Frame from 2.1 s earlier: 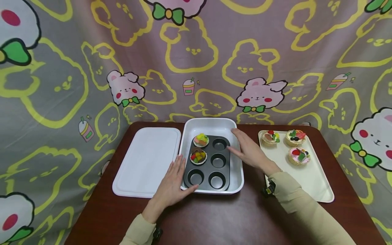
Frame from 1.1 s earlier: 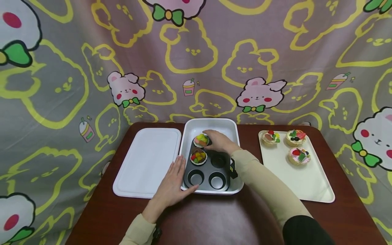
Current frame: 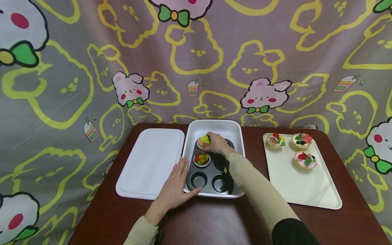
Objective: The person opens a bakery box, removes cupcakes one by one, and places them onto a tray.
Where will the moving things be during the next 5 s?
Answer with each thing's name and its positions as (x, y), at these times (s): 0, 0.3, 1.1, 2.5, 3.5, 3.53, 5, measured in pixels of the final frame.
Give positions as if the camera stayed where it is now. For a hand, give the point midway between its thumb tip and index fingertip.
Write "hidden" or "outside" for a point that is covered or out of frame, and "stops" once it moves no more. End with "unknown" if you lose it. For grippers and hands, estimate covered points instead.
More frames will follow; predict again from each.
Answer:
cupcake with yellow, green and pink topping: (205, 142) (205, 137) (216, 132) (264, 145) (278, 157) (278, 157) (277, 161)
right hand: (204, 143) (204, 140) (212, 132) (265, 145) (277, 158) (277, 158) (270, 155)

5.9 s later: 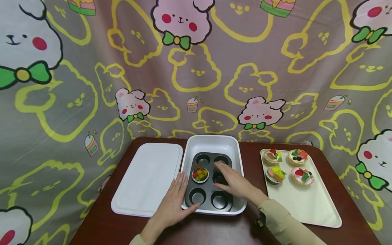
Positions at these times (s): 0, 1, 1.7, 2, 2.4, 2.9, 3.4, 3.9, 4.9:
chocolate cupcake with fruit topping: (200, 174) (199, 174) (199, 175) (199, 175) (205, 169) (210, 165) (227, 166) (251, 173) (299, 192)
right hand: (214, 174) (197, 173) (198, 175) (199, 174) (202, 169) (211, 166) (229, 167) (253, 173) (300, 192)

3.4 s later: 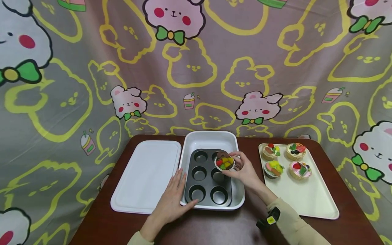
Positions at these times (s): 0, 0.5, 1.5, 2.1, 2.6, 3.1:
chocolate cupcake with fruit topping: (224, 162) (249, 168) (296, 186) (310, 193) (306, 194) (305, 195)
right hand: (227, 163) (250, 168) (297, 186) (311, 192) (308, 194) (305, 195)

